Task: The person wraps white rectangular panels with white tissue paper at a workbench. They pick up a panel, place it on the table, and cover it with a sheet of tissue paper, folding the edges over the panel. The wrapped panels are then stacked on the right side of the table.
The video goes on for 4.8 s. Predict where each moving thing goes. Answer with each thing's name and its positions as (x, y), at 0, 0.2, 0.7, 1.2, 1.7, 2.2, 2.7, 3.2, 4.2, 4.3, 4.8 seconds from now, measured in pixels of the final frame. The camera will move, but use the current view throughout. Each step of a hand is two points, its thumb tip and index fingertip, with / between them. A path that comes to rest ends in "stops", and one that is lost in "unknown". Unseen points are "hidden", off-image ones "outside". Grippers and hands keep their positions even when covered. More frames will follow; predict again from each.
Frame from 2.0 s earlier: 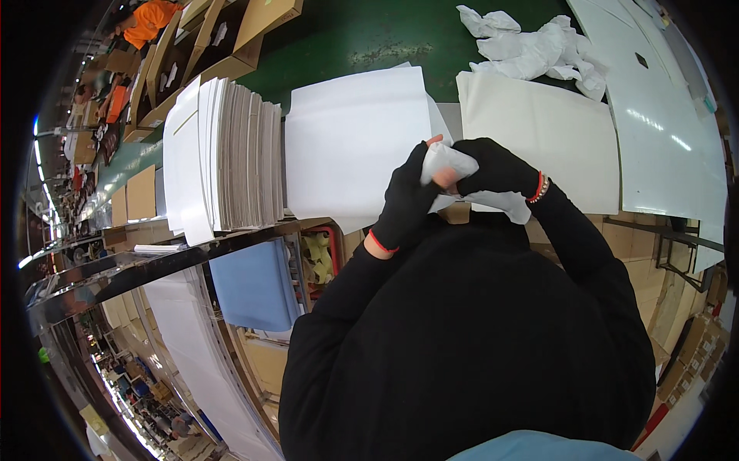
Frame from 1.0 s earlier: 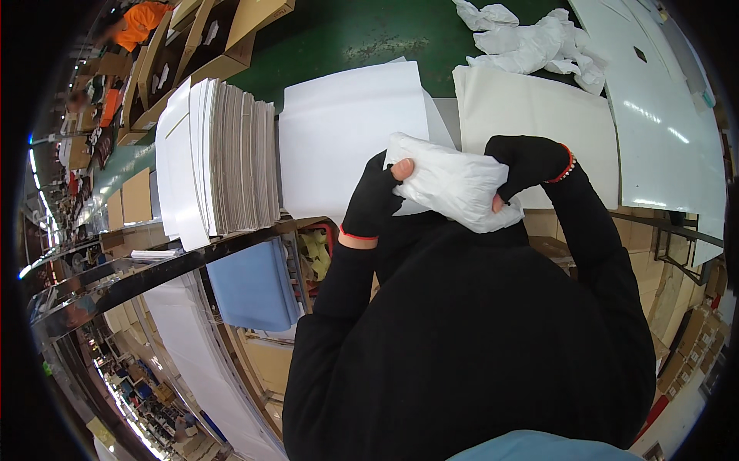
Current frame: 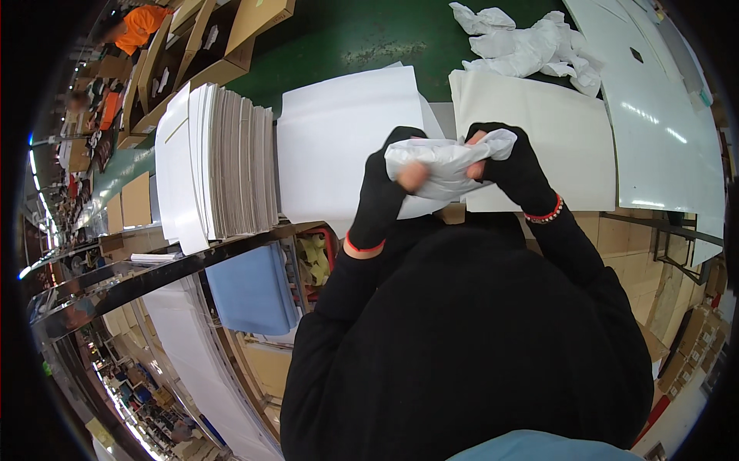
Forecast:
white tissue paper bundle: (445, 164) (455, 184) (467, 174) (477, 143) (573, 64) (567, 66) (567, 66) (567, 66) (567, 66) (567, 66) hidden
cream stuffing paper: (545, 136) (545, 136) (545, 136) (545, 136) (545, 136) (538, 128) (425, 122) (379, 143) (389, 134) (383, 145) (323, 161)
white tissue paper sheet: hidden hidden hidden hidden (366, 85) (366, 85) (366, 85) (366, 85) (366, 85) (366, 85) (341, 124)
left hand: (424, 162)/(431, 150) (413, 135)/(442, 159) (450, 138)/(455, 123) (416, 156)/(388, 129) (332, 173)/(307, 143) (401, 164)/(372, 132) (332, 132)/(323, 123) (311, 149)/(301, 122) (357, 139)/(303, 109) (388, 160)/(329, 115) (348, 169)/(336, 137)
right hand: (464, 177)/(467, 156) (478, 157)/(459, 166) (464, 118)/(450, 89) (476, 139)/(471, 134) (557, 82)/(554, 81) (529, 155)/(533, 142) (527, 184)/(540, 150) (528, 182)/(538, 166) (406, 177)/(393, 116) (392, 175)/(377, 147) (406, 203)/(406, 193)

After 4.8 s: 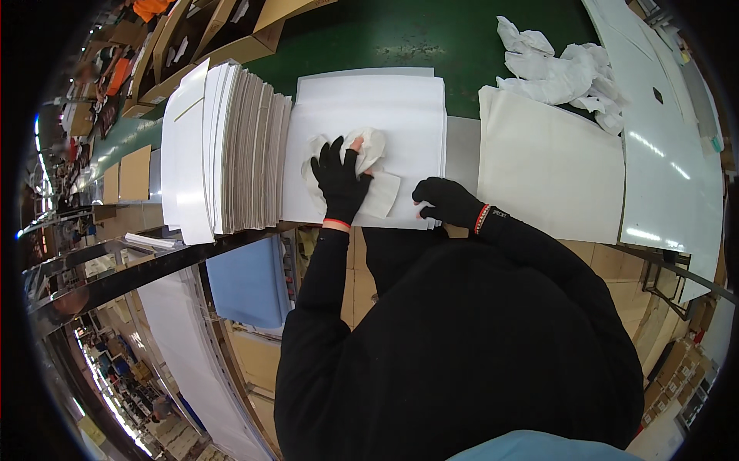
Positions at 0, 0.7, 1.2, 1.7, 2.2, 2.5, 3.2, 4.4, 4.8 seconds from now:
cream stuffing paper: (352, 167) (383, 154) (394, 137) (388, 165) (393, 176) (393, 193) hidden hidden hidden
white tissue paper sheet: (369, 127) (395, 125) (402, 120) (417, 181) (408, 165) (407, 186) (393, 172) (411, 160) (439, 199)
left hand: (365, 171)/(358, 138) (389, 170)/(394, 140) (419, 166)/(417, 137) (406, 184)/(402, 177) (402, 159)/(400, 140) (409, 210)/(395, 176) (413, 191)/(404, 159) (415, 161)/(383, 109) (413, 153)/(395, 120)
right hand: (421, 215)/(422, 204) (474, 153)/(479, 148) (462, 177)/(457, 183) (456, 174)/(451, 173) (424, 199)/(412, 161) (433, 198)/(419, 170) (419, 146)/(419, 129) (428, 206)/(423, 177) (448, 227)/(435, 192)

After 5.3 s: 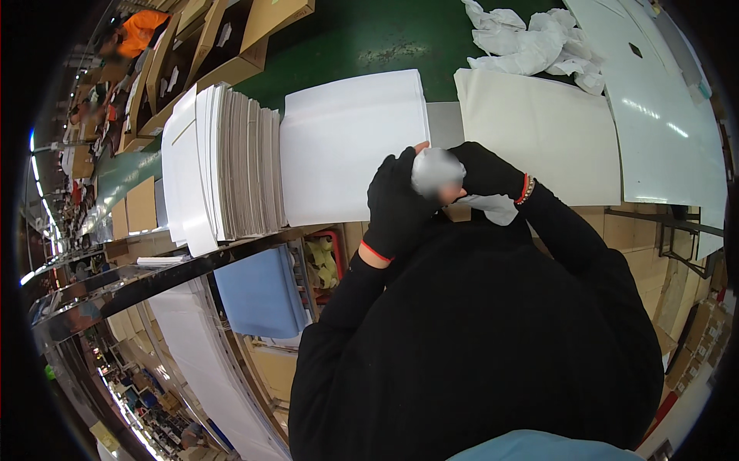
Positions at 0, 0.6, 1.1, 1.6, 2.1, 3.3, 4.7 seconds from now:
white tissue paper sheet: (440, 175) (451, 196) (432, 149) (440, 171) (456, 179) (511, 108) (532, 63)
cream stuffing paper: hidden hidden hidden hidden (550, 139) (550, 139) (400, 139)
left hand: (452, 180)/(426, 152) (404, 168)/(413, 163) (428, 160)/(406, 141) (428, 170)/(426, 153) (415, 129)/(429, 153) (444, 130)/(453, 132) (361, 130)/(355, 124)
right hand: (446, 200)/(439, 176) (486, 223)/(470, 190) (485, 121)/(449, 118) (445, 183)/(445, 154) (487, 140)/(451, 149) (514, 110)/(511, 88) (528, 186)/(540, 150)

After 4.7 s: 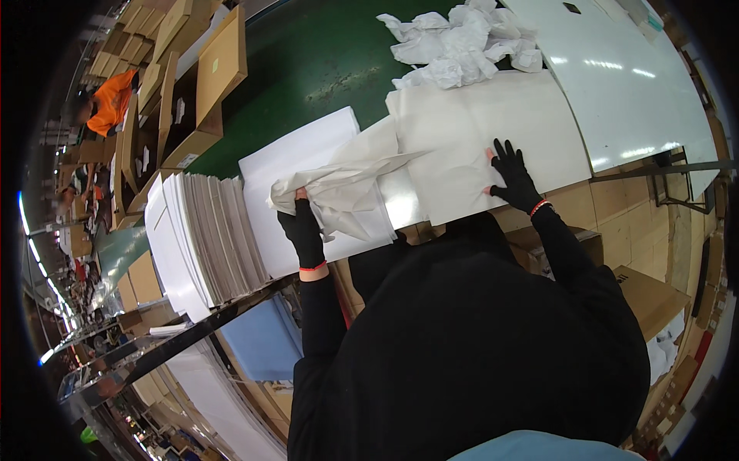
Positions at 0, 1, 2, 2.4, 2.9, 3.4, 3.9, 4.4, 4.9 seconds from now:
cream stuffing paper: (341, 184) (303, 183) (315, 183) (353, 191) (343, 186) (352, 199) hidden hidden hidden
white tissue paper sheet: (312, 190) (321, 204) (349, 200) (362, 199) (355, 207) (359, 205) (364, 208) (354, 209) (343, 163)
left hand: (302, 187)/(299, 180) (314, 209)/(304, 188) (304, 199)/(290, 174) (335, 198)/(337, 183) (345, 228)/(336, 203) (336, 203)/(331, 189) (353, 232)/(335, 216) (354, 222)/(337, 200) (318, 171)/(314, 175)
right hand: (488, 189)/(490, 150) (374, 238)/(367, 226) (392, 183)/(405, 176) (407, 231)/(418, 222) (398, 175)/(382, 193) (377, 232)/(347, 203) (372, 212)/(355, 188) (366, 214)/(340, 187) (364, 188)/(370, 173)

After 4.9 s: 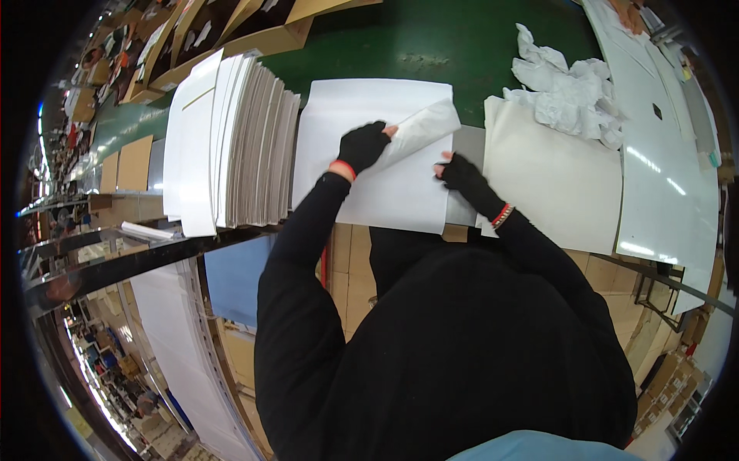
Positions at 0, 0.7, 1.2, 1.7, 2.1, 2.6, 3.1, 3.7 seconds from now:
white tissue paper sheet: (406, 133) (452, 192) (489, 197) (495, 220) (495, 173) (501, 201) (519, 197) (529, 162)
left hand: (394, 130)/(384, 131) (439, 158)/(433, 130) (489, 199)/(470, 172) (451, 165)/(456, 174) (477, 165)/(457, 154) (482, 161)/(474, 172) (502, 162)/(507, 155) (462, 164)/(469, 152)
right hand: (438, 170)/(441, 158) (462, 218)/(460, 174) (471, 218)/(474, 187) (505, 240)/(492, 213) (514, 176)/(495, 159) (495, 194)/(487, 179) (547, 149)/(521, 120) (512, 152)/(503, 145)

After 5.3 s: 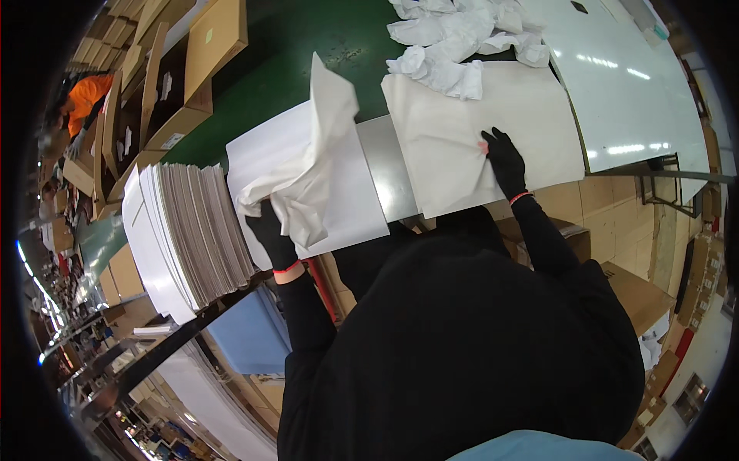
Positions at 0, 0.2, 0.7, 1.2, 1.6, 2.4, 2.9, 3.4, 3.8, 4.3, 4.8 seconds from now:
white tissue paper sheet: (453, 78) (453, 78) (453, 78) (416, 37) (386, 45) stops
cream stuffing paper: (303, 167) (309, 173) (285, 183) (297, 192) (292, 190) (291, 187) (291, 180) (303, 203) (329, 174) (322, 180) (329, 181)
white tissue paper sheet: (323, 190) (323, 190) (323, 190) (323, 190) (323, 190) (323, 190) (319, 191) (329, 192) (344, 183) (357, 205) (338, 199)
left hand: (265, 193)/(259, 187) (273, 187)/(268, 173) (269, 200)/(243, 185) (281, 215)/(265, 199) (277, 210)/(264, 197) (292, 196)/(286, 182) (278, 184)/(269, 172) (306, 205)/(280, 175) (330, 191)/(325, 174) (354, 231)/(335, 192) (327, 190)/(330, 194)
right hand: (488, 147)/(485, 135) (547, 90)/(539, 83) (382, 145)/(378, 132) (434, 83)/(426, 68) (425, 86)/(421, 67) (364, 216)/(361, 208) (366, 207)/(367, 201) (379, 190)/(376, 183) (401, 188)/(416, 177) (386, 208)/(391, 221) (357, 210)/(348, 195)

